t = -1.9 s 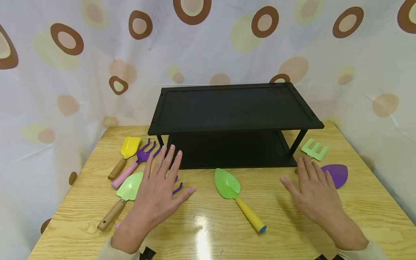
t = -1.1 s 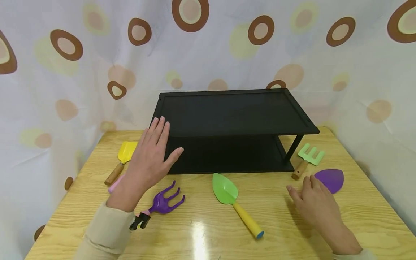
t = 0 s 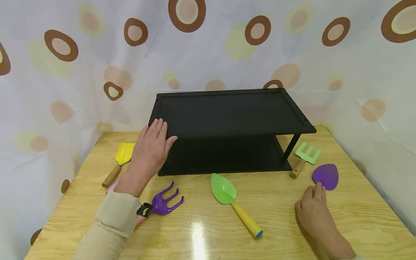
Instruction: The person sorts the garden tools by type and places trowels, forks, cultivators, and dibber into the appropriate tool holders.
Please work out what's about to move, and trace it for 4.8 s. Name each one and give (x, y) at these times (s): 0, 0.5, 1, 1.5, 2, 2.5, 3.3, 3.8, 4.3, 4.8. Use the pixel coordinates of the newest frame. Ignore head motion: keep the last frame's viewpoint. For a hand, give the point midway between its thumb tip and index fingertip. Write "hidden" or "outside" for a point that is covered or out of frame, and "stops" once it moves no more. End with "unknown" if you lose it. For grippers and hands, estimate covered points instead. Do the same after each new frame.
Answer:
purple trowel with pink handle: (321, 184) (323, 183) (326, 180) (330, 168) (328, 149) (333, 138) (325, 118) (307, 112) (290, 107) (283, 105)
right hand: (307, 191) (315, 191) (319, 188) (324, 178) (324, 162) (330, 155) (326, 138) (310, 131) (290, 122) (282, 116)

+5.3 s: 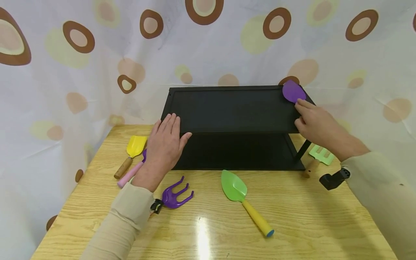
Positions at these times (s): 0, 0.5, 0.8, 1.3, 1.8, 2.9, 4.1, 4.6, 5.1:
right hand: (296, 111) (296, 109) (306, 106) (337, 114) (340, 139) (310, 164) (311, 164) (315, 164) (319, 162)

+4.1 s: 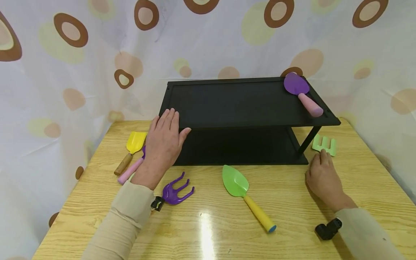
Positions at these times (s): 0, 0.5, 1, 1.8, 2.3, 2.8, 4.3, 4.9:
light green fork with wooden handle: (324, 152) (324, 153) (327, 152) (336, 157) (335, 168) (330, 175) (295, 154) (289, 148)
right hand: (315, 159) (319, 159) (323, 157) (336, 166) (339, 176) (334, 183) (299, 164) (290, 157)

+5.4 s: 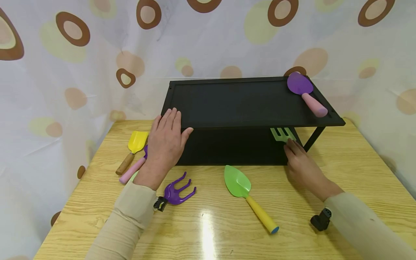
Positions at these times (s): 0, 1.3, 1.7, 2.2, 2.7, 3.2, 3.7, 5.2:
green trowel with yellow handle: (248, 199) (248, 199) (248, 199) (248, 199) (248, 199) (248, 199) (248, 199) (251, 189)
right hand: (289, 152) (284, 147) (287, 148) (287, 160) (276, 176) (262, 194) (256, 207) (265, 203)

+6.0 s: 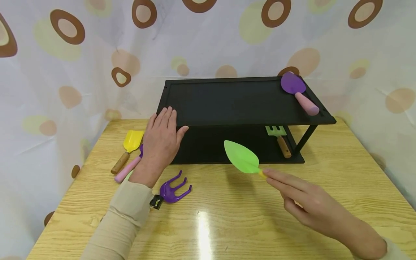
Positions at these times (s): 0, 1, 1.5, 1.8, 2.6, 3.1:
green trowel with yellow handle: (261, 172) (277, 141) (279, 123) (279, 116) (274, 101) (268, 99)
right hand: (276, 185) (291, 154) (288, 136) (287, 127) (278, 110) (270, 106)

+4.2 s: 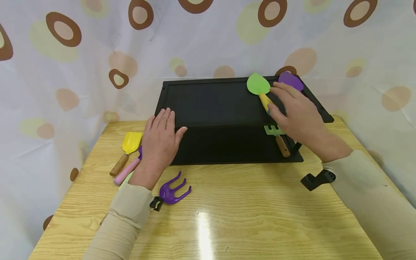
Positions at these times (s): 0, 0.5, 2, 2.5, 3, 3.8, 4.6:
right hand: (272, 99) (305, 92) (307, 113) stops

